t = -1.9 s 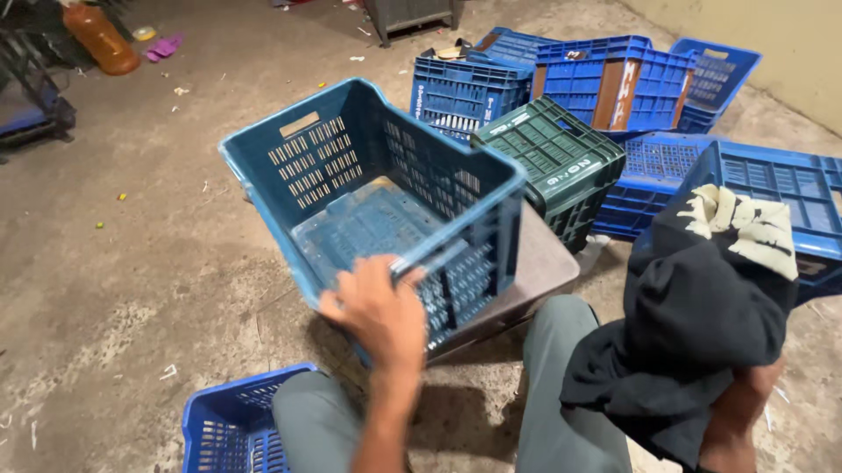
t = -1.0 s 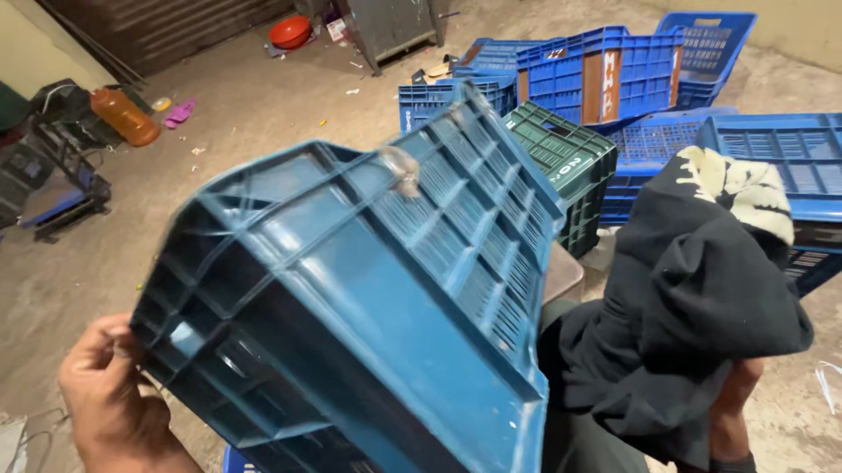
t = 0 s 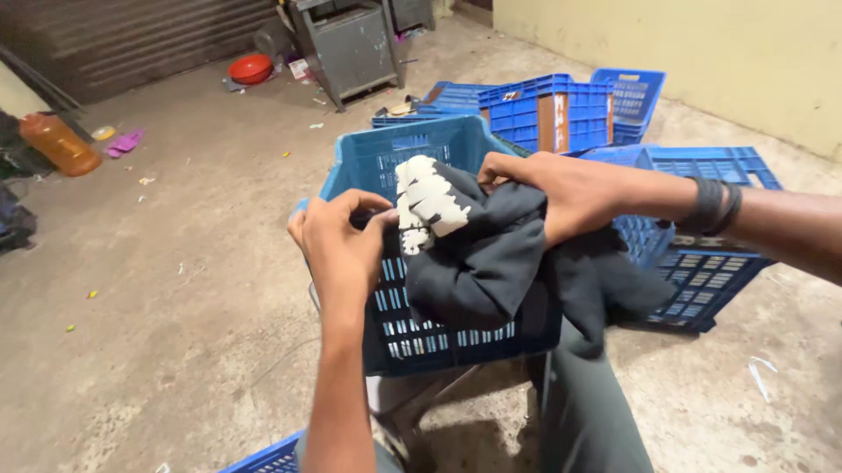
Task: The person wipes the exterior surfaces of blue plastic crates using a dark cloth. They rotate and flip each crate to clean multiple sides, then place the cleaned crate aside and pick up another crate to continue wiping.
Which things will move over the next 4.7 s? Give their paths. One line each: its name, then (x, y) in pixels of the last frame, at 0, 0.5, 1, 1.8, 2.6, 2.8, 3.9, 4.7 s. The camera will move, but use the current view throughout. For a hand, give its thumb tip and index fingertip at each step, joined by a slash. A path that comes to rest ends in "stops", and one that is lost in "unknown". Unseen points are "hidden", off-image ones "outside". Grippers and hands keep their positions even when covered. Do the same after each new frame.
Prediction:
teal-blue plastic crate: (428, 256) (431, 254) (436, 188) (446, 196) (442, 186) (434, 183) (423, 200) (438, 220)
dark cloth with white print: (507, 250) (509, 218) (468, 209) (437, 275) (448, 261) (439, 233) (434, 246) (483, 224)
left hand: (392, 209)/(380, 206) (438, 370)/(441, 347) (455, 272)/(456, 265) (448, 280)/(443, 267) (457, 276)/(446, 260) (451, 282)/(447, 272) (438, 304)/(434, 290) (452, 318)/(451, 312)
right hand: (520, 250)/(486, 189) (515, 207)/(493, 154) (484, 203)/(447, 152) (408, 339)/(382, 322) (446, 296)/(396, 294) (460, 226)/(411, 222) (434, 272)/(398, 266) (491, 250)/(462, 232)

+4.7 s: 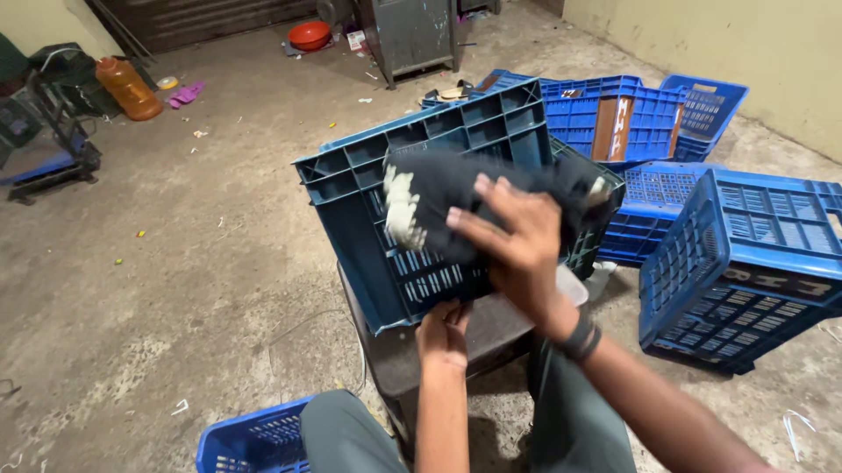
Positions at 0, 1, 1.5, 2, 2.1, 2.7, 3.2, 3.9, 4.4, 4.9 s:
teal-blue plastic crate: (432, 204) (436, 176) (429, 190) (437, 205) (433, 209) (453, 209) (422, 208) (417, 202) (417, 199) (426, 212)
dark cloth with white print: (480, 208) (447, 276) (522, 181) (565, 175) (569, 132) (574, 262) (545, 265) (519, 193) (516, 248) (463, 255)
left hand: (448, 303)/(446, 297) (463, 296)/(455, 268) (459, 290)/(455, 290) (460, 296)/(458, 294) (460, 297)/(458, 295) (453, 309)/(449, 304) (446, 313)/(446, 310) (442, 306)/(441, 304) (442, 304)/(441, 302) (432, 307)/(436, 293)
right hand: (488, 235)/(458, 217) (449, 312)/(415, 302) (545, 201)/(527, 167) (606, 193)/(600, 150) (605, 154)/(602, 103) (605, 265)/(616, 213) (585, 288)/(575, 234) (553, 235)/(551, 172) (558, 267)/(555, 197) (456, 287)/(430, 266)

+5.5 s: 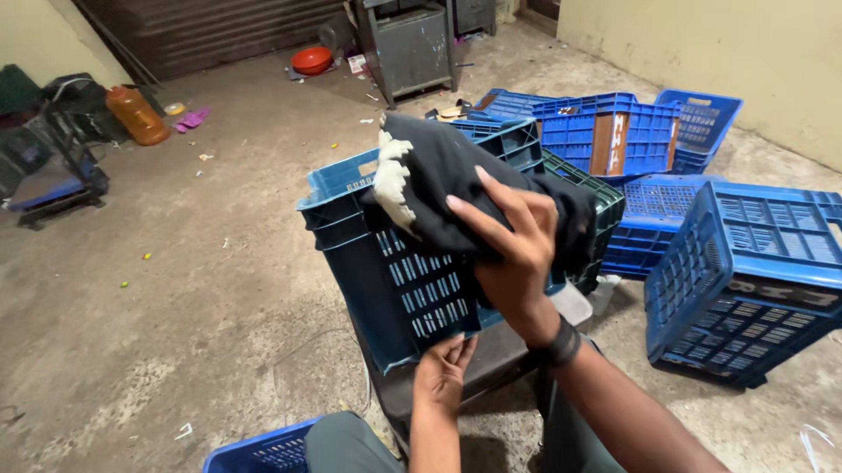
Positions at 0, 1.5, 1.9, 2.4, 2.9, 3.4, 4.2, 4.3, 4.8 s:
teal-blue plastic crate: (428, 239) (415, 224) (410, 227) (404, 223) (410, 238) (418, 234) (438, 263) (443, 272) (441, 262)
dark cloth with white print: (474, 197) (462, 265) (447, 287) (500, 209) (539, 292) (475, 265) (634, 268) (617, 274) (518, 337)
left hand: (455, 341)/(451, 336) (432, 322)/(433, 311) (421, 316)/(424, 299) (429, 322)/(429, 321) (426, 333)/(426, 334) (440, 327)/(442, 326) (484, 388)/(490, 386) (497, 421)/(511, 417) (403, 310)/(389, 281)
right hand: (475, 237)/(454, 211) (473, 301)/(457, 263) (455, 324)/(424, 290) (544, 245)/(540, 196) (567, 321)/(563, 271) (486, 318)/(474, 270) (659, 284)/(672, 241) (648, 298)/(663, 258) (546, 384)/(562, 338)

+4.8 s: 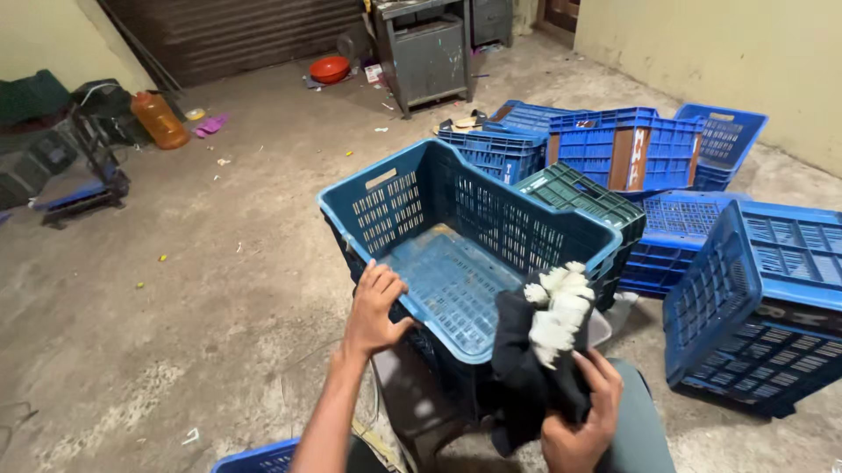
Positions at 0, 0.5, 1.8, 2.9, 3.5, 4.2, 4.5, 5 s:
teal-blue plastic crate: (460, 269) (437, 270) (431, 269) (455, 227) (454, 225) (466, 224) (453, 228) (470, 209)
dark cloth with white print: (542, 352) (704, 177) (592, 174) (554, 322) (580, 195) (636, 195) (565, 194) (481, 299)
left hand: (422, 317)/(408, 287) (559, 338)/(570, 310) (372, 336)/(396, 316) (472, 315)/(475, 300) (490, 312)/(481, 303) (489, 323)/(485, 321) (487, 321)/(483, 317) (485, 317)/(483, 309)
right hand: (571, 403)/(590, 355) (727, 225)/(745, 182) (637, 208)/(661, 169) (544, 362)/(526, 323) (569, 232)/(564, 177) (671, 236)/(679, 193) (562, 234)/(551, 181) (505, 326)/(466, 292)

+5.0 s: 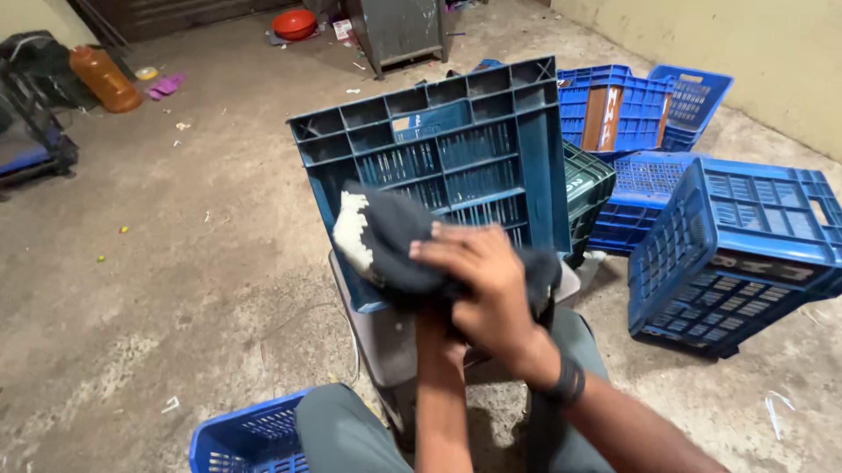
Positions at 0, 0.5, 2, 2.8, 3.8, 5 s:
teal-blue plastic crate: (432, 177) (428, 171) (458, 182) (436, 195) (409, 188) (414, 201)
dark cloth with white print: (434, 256) (388, 252) (400, 181) (547, 119) (496, 124) (441, 262)
left hand: (449, 282)/(447, 275) (428, 283)/(422, 271) (450, 282)/(420, 262) (464, 288)/(454, 276) (429, 284)/(429, 281) (427, 300)/(429, 283)
right hand: (459, 282)/(419, 249) (372, 291)/(346, 275) (374, 202)/(335, 191) (556, 152)/(521, 100) (509, 160)/(512, 79) (445, 287)/(416, 256)

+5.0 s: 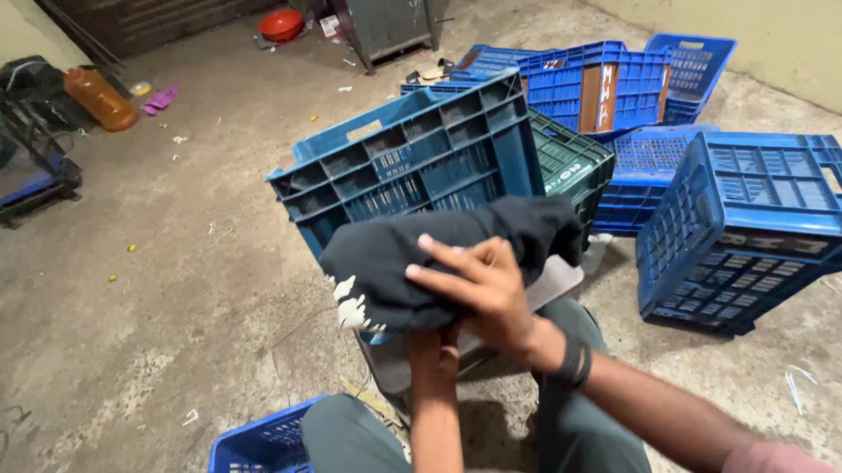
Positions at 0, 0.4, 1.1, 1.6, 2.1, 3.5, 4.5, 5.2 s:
teal-blue plastic crate: (414, 197) (420, 189) (453, 205) (437, 195) (438, 171) (419, 177) (413, 180) (418, 200)
dark cloth with white print: (441, 263) (443, 194) (466, 163) (400, 290) (395, 255) (414, 253) (462, 264) (532, 243)
left hand: (434, 297)/(435, 280) (454, 292)/(452, 284) (474, 300)/(469, 291) (443, 281)/(439, 264) (420, 247)/(425, 226) (427, 268)/(431, 242) (427, 273)/(432, 258) (444, 283)/(445, 285)
right hand: (447, 288)/(415, 260) (445, 236)/(415, 204) (470, 202)/(453, 166) (412, 318)/(372, 309) (402, 278)/(355, 269) (425, 279)/(377, 262) (486, 300)/(447, 268) (562, 271)/(545, 224)

